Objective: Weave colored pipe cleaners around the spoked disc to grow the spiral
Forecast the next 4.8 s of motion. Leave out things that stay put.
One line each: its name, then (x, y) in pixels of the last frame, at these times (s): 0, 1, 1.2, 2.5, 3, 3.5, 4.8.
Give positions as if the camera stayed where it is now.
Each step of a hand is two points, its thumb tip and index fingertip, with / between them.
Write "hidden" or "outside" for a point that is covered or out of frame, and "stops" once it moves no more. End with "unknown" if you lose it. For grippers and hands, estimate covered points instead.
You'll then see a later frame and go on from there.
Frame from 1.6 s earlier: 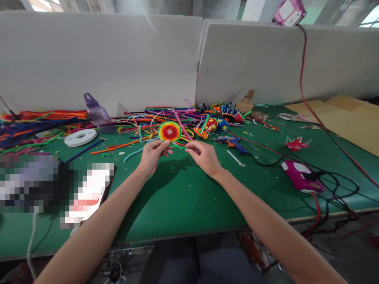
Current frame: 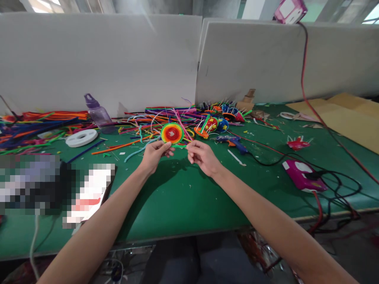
rainbow pipe-cleaner spoked disc: (172, 133) (182, 142) (182, 142) (177, 136) stops
left hand: (173, 143)/(171, 150) (182, 152)/(178, 159) (182, 152)/(178, 158) (178, 146)/(177, 154) (180, 148)/(178, 155) (181, 150)/(179, 157) (177, 149)/(176, 150)
right hand: (187, 147)/(189, 149) (186, 147)/(185, 131) (186, 147)/(184, 131) (190, 144)/(190, 146) (191, 144)/(191, 141) (195, 142)/(190, 136) (192, 144)/(189, 136)

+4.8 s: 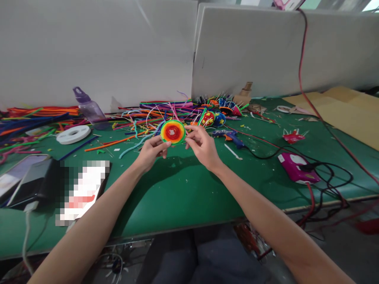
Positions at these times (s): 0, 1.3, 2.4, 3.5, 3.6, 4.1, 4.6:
right hand: (187, 139)/(183, 130) (185, 137)/(187, 139) (182, 139)/(183, 141) (179, 142)/(179, 143) stops

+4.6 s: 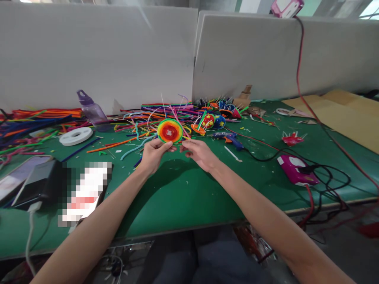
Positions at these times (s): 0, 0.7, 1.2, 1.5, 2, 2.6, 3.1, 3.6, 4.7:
blue hot glue gun: (230, 137) (230, 137) (230, 137) (230, 137) (230, 137) (230, 137) (229, 136) (222, 119) (204, 128)
right hand: (182, 143)/(181, 146) (182, 143)/(183, 147) (183, 145)/(180, 149) (184, 144)/(180, 147) (181, 145)/(182, 148) (181, 144)/(183, 149) (221, 138)/(235, 137) (219, 129)/(228, 124) (207, 137)/(212, 133)

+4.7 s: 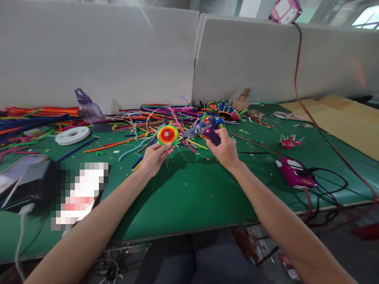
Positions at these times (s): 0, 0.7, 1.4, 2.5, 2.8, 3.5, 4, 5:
rainbow pipe-cleaner spoked disc: (168, 135) (167, 135) (163, 132) (178, 138) stops
blue hot glue gun: (204, 129) (205, 129) (227, 129) (226, 141) stops
left hand: (172, 144)/(171, 144) (173, 143)/(171, 143) (170, 141)/(167, 141) (183, 150)/(180, 150) stops
right hand: (207, 139)/(212, 135) (207, 138)/(212, 134) (224, 135)/(231, 135) (185, 150)/(187, 152) (186, 149)/(187, 152) (187, 146)/(188, 155) stops

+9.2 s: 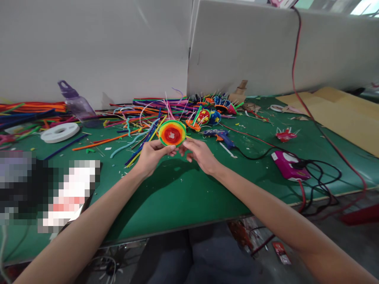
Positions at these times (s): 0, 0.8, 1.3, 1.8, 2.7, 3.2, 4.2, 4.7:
left hand: (178, 148)/(175, 147) (177, 147)/(174, 147) (175, 145)/(173, 145) (175, 145)/(173, 146) (174, 144)/(172, 145) (171, 142)/(170, 142) stops
right hand: (182, 142)/(182, 149) (186, 141)/(183, 148) (184, 143)/(183, 143) (192, 139)/(189, 136) (190, 138)/(190, 141) (191, 135)/(187, 139) (186, 136)/(190, 145) (187, 137)/(184, 144)

